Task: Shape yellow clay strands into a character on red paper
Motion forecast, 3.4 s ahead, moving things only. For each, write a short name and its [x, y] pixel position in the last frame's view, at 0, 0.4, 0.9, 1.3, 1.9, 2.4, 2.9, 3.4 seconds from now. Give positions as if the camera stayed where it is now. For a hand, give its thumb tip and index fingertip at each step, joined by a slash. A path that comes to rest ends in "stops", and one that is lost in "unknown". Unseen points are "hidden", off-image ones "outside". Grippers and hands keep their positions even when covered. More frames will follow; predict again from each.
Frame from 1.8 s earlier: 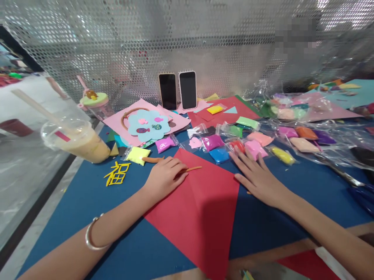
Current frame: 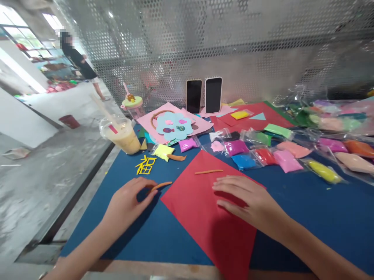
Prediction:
thin orange-yellow clay strand: [161, 186] hidden hidden hidden [167, 185] [166, 186] [200, 181] [223, 163]
left hand: [159, 191]/[158, 188] [180, 179]/[179, 157] [187, 191]/[184, 157] [189, 187]/[184, 155] [172, 168]/[178, 154] [169, 186]/[168, 184] [203, 185]/[202, 182] [219, 165]/[222, 163]
right hand: [222, 201]/[215, 191] [224, 208]/[215, 200] [233, 214]/[217, 202] [239, 229]/[221, 210] [242, 231]/[222, 212] [241, 231]/[222, 213] [223, 201]/[215, 182] [228, 165]/[228, 164]

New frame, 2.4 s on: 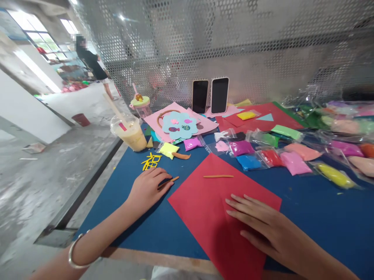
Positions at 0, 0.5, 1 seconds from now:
thin orange-yellow clay strand: [169, 181] [203, 177] [226, 162]
left hand: [173, 182]/[172, 180] [206, 181]/[205, 178] [223, 163]/[225, 161]
right hand: [243, 229]/[224, 210] [226, 198]/[218, 179] [231, 163]/[232, 162]

